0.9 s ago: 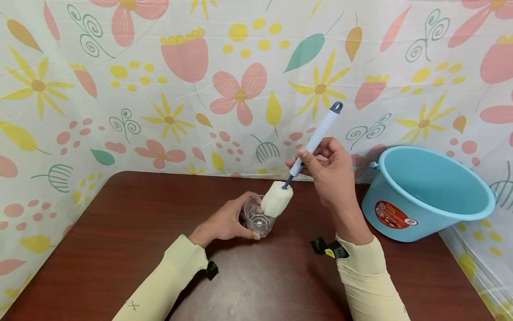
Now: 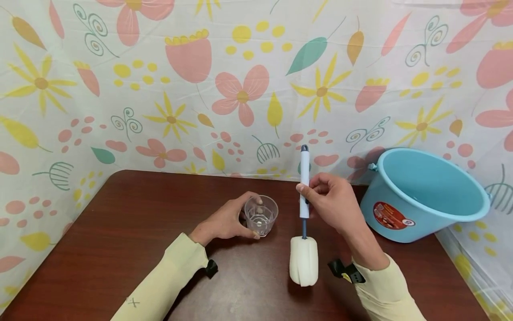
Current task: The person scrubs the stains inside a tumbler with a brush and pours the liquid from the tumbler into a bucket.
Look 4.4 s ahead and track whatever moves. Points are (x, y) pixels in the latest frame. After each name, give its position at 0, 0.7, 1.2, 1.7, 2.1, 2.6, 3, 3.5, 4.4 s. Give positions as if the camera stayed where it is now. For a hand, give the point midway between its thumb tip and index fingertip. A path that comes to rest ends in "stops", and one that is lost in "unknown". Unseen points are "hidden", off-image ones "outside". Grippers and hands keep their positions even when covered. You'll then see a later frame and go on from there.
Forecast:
sponge brush with pale blue handle: (305, 217) (298, 231) (296, 237) stops
right hand: (309, 190) (302, 206) (300, 213) (299, 215) (299, 216) (299, 216) (305, 209) (319, 192) (378, 170)

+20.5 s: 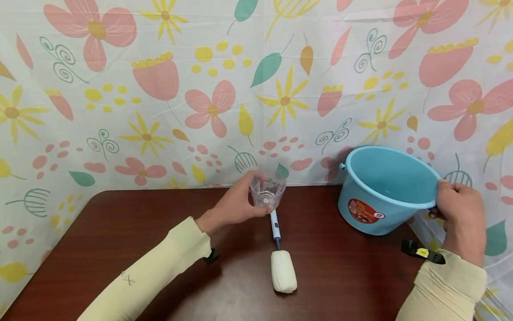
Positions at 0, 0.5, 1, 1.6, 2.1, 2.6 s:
clear tumbler: (268, 192) (247, 206) (243, 213) (239, 216) stops
left hand: (276, 195) (257, 210) (252, 217) (250, 219) stops

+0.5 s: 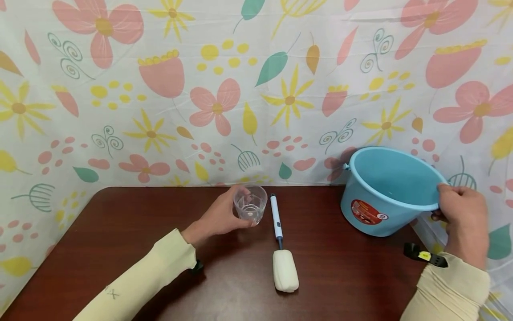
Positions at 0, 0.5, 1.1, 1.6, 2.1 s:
clear tumbler: (250, 205) (245, 212) (241, 214) stops
left hand: (260, 209) (255, 216) (252, 218) stops

